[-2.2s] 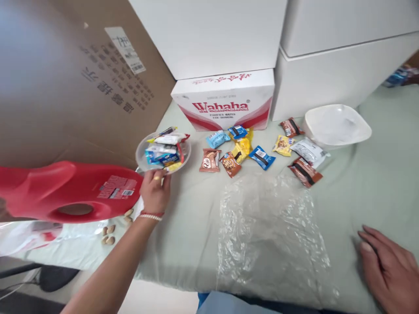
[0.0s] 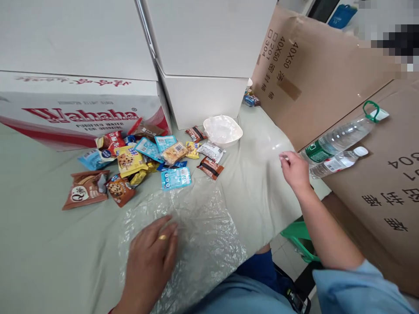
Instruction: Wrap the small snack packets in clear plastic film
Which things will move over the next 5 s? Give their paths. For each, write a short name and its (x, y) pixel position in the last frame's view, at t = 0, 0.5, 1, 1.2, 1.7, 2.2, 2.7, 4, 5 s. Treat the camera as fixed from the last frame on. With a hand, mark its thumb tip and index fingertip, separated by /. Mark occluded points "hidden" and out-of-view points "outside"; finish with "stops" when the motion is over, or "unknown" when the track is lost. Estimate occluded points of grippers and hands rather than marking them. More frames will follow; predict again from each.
clear round plastic bowl: (272, 148) (253, 106) (247, 108) stops
orange cracker packet: (174, 153) (174, 153) (174, 153) (174, 153) (174, 153) (172, 156) (181, 225) (174, 241) (174, 241)
right hand: (279, 159)/(275, 158) (255, 116)/(253, 117) (256, 110)/(258, 116) (241, 155)/(237, 156) (226, 217)/(220, 205) (183, 156)/(169, 144) (184, 236)/(179, 215) outside (184, 175)/(185, 164)

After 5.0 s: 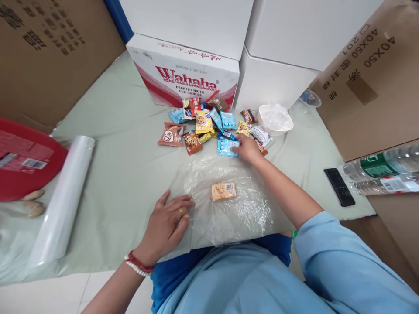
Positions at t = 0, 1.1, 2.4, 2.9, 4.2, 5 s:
orange cracker packet: (223, 191) hidden hidden hidden (233, 194) (232, 196)
light blue snack packet: (228, 147) (223, 193) (228, 191) (228, 191) (230, 181) (227, 182)
clear plastic film sheet: (228, 199) (228, 199) (224, 198) (226, 196) (229, 182) (229, 181)
left hand: (187, 213)/(192, 219) (196, 231)/(198, 194) (186, 227)/(192, 201) (184, 241)/(190, 231) (226, 187)/(228, 179) (226, 202)/(226, 191)
right hand: (234, 146)/(235, 138) (221, 208)/(211, 182) (252, 227)/(245, 206) (265, 225)/(256, 225) (232, 155)/(229, 148) (228, 173)/(227, 176)

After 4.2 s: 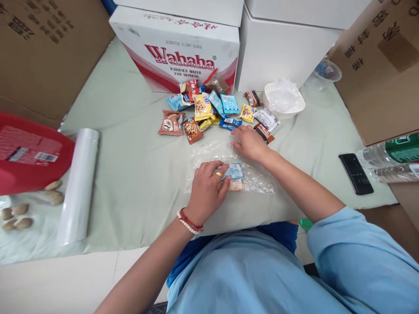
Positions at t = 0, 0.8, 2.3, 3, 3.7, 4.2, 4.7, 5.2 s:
light blue snack packet: (232, 171) (230, 171) (229, 182) (231, 183) (228, 180) (228, 178) (224, 178) (224, 179)
clear plastic film sheet: (232, 171) (232, 171) (232, 176) (234, 176) (230, 170) (230, 172) (233, 184) (230, 185)
left hand: (228, 176)/(230, 169) (228, 192)/(228, 181) (237, 196)/(228, 185) (236, 196)/(232, 181) (234, 192)/(233, 179) (231, 188)/(232, 178) (206, 186)/(212, 186) (207, 182)/(200, 184)
right hand: (235, 143)/(232, 136) (231, 162)/(230, 166) (223, 175)/(231, 172) (226, 171)/(226, 172) (225, 149)/(223, 143) (226, 155)/(226, 154) (230, 191)/(215, 185) (222, 201)/(214, 192)

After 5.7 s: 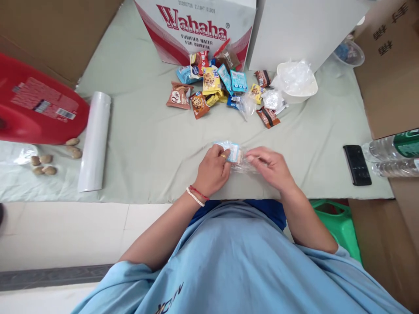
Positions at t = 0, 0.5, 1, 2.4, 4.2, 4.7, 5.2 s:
orange cracker packet: hidden hidden hidden (243, 154) (327, 72) (331, 65) (331, 65)
light blue snack packet: (228, 152) (228, 152) (217, 154) (262, 155) (340, 52) hidden hidden
clear plastic film sheet: (238, 157) (240, 157) (221, 156) (247, 156) (330, 68) stops
crumpled clear plastic film: (272, 99) (272, 99) (272, 99) (272, 99) (272, 99) (272, 99) (280, 95)
left hand: (226, 160)/(232, 155) (225, 163)/(233, 155) (209, 152)/(209, 149) (264, 159)/(258, 151) unknown
right hand: (246, 160)/(241, 156) (254, 149)/(257, 152) (228, 151)/(222, 151) (262, 161)/(260, 157) (344, 45)/(347, 50) (316, 74)/(315, 80) (296, 82)/(292, 92)

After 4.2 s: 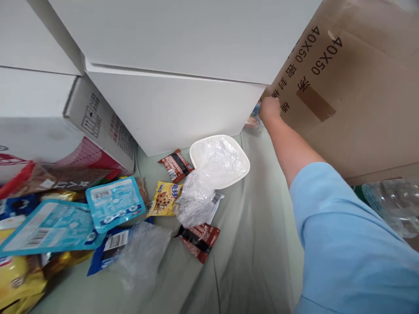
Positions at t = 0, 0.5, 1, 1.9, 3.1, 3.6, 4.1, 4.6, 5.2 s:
crumpled clear plastic film: (195, 199) (195, 199) (203, 238) outside outside outside outside outside outside
crumpled clear plastic film: (141, 255) (141, 255) (141, 255) (164, 234) (231, 176) (228, 170) stops
right hand: (256, 105)/(261, 109) (245, 171)/(247, 173) (218, 254)/(220, 239) (173, 244)/(175, 219) (241, 205)/(228, 206) outside outside outside unknown

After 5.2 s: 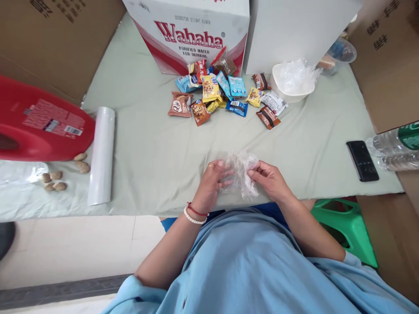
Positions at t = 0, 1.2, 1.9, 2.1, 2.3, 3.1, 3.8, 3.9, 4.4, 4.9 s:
crumpled clear plastic film: (241, 174) (247, 161) (244, 163) (245, 163) (245, 162) (246, 162) (235, 163) (234, 163) (238, 157) (236, 166)
left hand: (226, 161)/(225, 162) (212, 159)/(207, 158) (206, 156)/(200, 155) (214, 171)/(197, 152) (211, 177)/(198, 153) (221, 175)/(220, 178) (203, 135)/(199, 135) (195, 128)/(187, 126) (226, 160)/(221, 172) (213, 169)/(218, 159)
right hand: (247, 170)/(249, 173) (285, 157)/(287, 156) (237, 179)/(232, 182) (237, 180)/(230, 182) (238, 180)/(229, 182) (246, 183)/(236, 185) (253, 188)/(246, 188) (252, 188)/(246, 187) (252, 188)/(246, 188) (257, 204)/(250, 197)

